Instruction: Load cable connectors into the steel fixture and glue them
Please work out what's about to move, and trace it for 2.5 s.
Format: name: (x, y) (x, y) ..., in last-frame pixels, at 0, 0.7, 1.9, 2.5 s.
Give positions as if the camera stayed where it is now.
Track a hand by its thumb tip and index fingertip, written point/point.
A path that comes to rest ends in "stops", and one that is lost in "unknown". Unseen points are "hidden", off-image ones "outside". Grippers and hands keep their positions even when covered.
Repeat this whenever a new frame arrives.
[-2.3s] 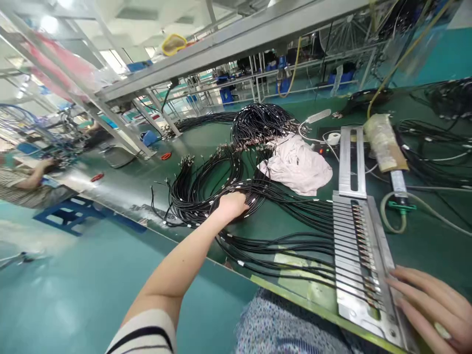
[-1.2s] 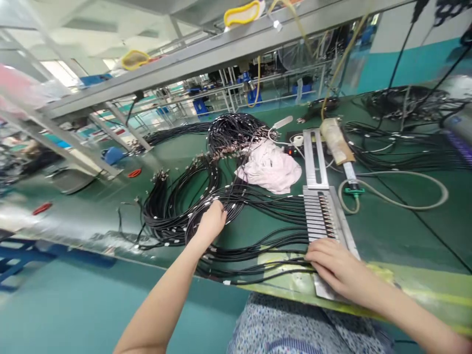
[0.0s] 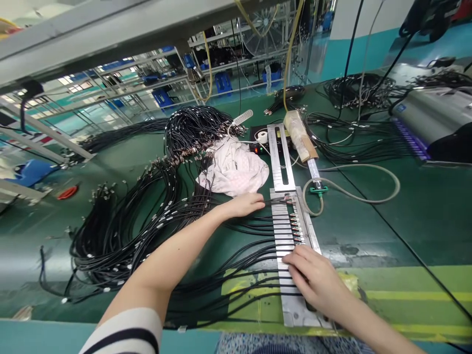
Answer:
bunch of black cables with metal connectors: (242, 218) (246, 222) (229, 195) (229, 195)
left hand: (263, 199)/(259, 203) (265, 230)/(262, 224) (137, 237)/(119, 249) (95, 262)/(113, 264)
right hand: (294, 264)/(284, 265) (292, 264)/(283, 265) (251, 273)/(243, 270) (160, 260)/(170, 265)

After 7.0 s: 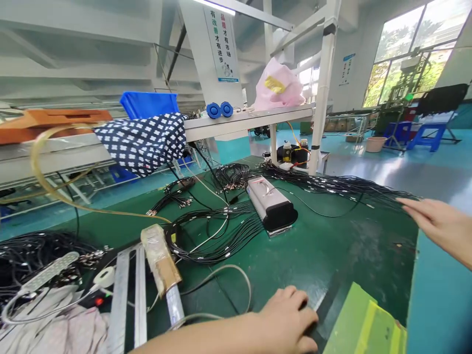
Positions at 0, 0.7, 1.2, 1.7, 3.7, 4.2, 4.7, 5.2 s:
single black cable: (391, 200) (282, 184) (323, 184) (284, 168) hidden hidden hidden hidden
left hand: (320, 346)/(316, 315) (313, 303)/(314, 294) (313, 305)/(316, 294) unknown
right hand: (396, 199)/(388, 191) (286, 188)/(287, 184) (329, 179)/(319, 169) (277, 170)/(279, 164) unknown

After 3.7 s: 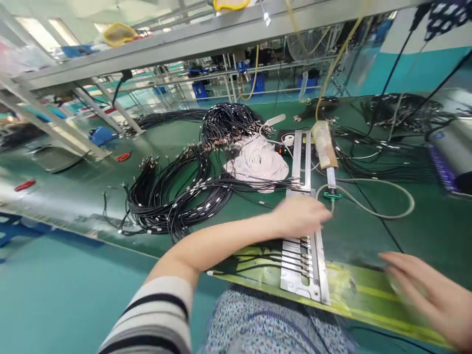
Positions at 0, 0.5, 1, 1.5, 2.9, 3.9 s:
bunch of black cables with metal connectors: (242, 260) (242, 260) (242, 260) (242, 260) (250, 240) (242, 237)
left hand: (322, 231)/(327, 220) (264, 187)/(267, 177) (280, 188)/(282, 190) (242, 164)/(243, 157) (281, 233)/(273, 236) (260, 233)/(257, 233)

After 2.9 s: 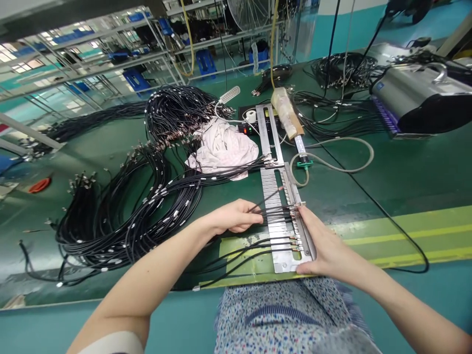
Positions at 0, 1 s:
bunch of black cables with metal connectors: (232, 236) (222, 237)
left hand: (264, 217)/(257, 221) (241, 225)/(238, 226)

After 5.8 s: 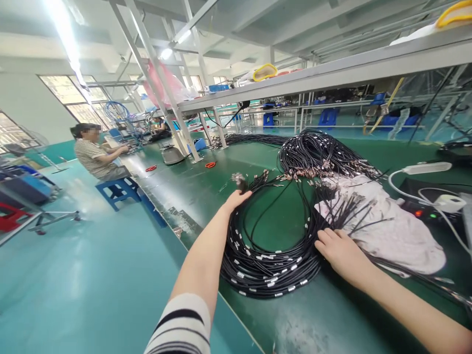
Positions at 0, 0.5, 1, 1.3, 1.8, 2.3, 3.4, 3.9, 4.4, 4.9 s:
handful of black cables with metal connectors: hidden hidden hidden (267, 243) outside outside outside outside outside outside
right hand: (325, 245)/(322, 252) (328, 250)/(313, 242) (376, 315)/(346, 295) (360, 322)/(349, 311) (375, 243)/(367, 244) outside/(439, 287) (468, 282)/(452, 291) outside outside outside/(461, 228)

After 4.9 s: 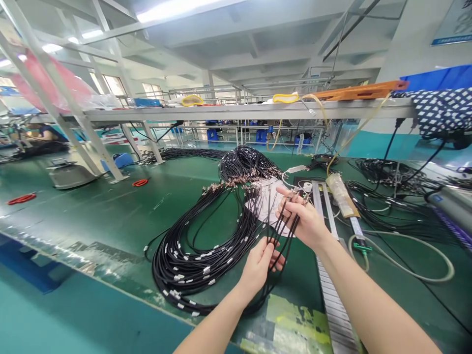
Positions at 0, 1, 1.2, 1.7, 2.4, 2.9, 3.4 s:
handful of black cables with metal connectors: (274, 258) (273, 254) (277, 254) (283, 260) (292, 302) (288, 319) (286, 262)
few black cables with metal connectors: hidden hidden hidden hidden hidden (242, 217) (262, 235)
left hand: (274, 240)/(278, 247) (284, 245)/(281, 251) (285, 244)/(281, 251) (292, 253)/(284, 253) (265, 234)/(265, 229) (244, 215)/(242, 216) (263, 241)/(253, 244)
right hand: (286, 205)/(279, 189) (292, 203)/(286, 197) (295, 205)/(291, 204) (300, 210)/(295, 210) (305, 237)/(300, 243) (301, 249)/(297, 257) (313, 206)/(307, 194)

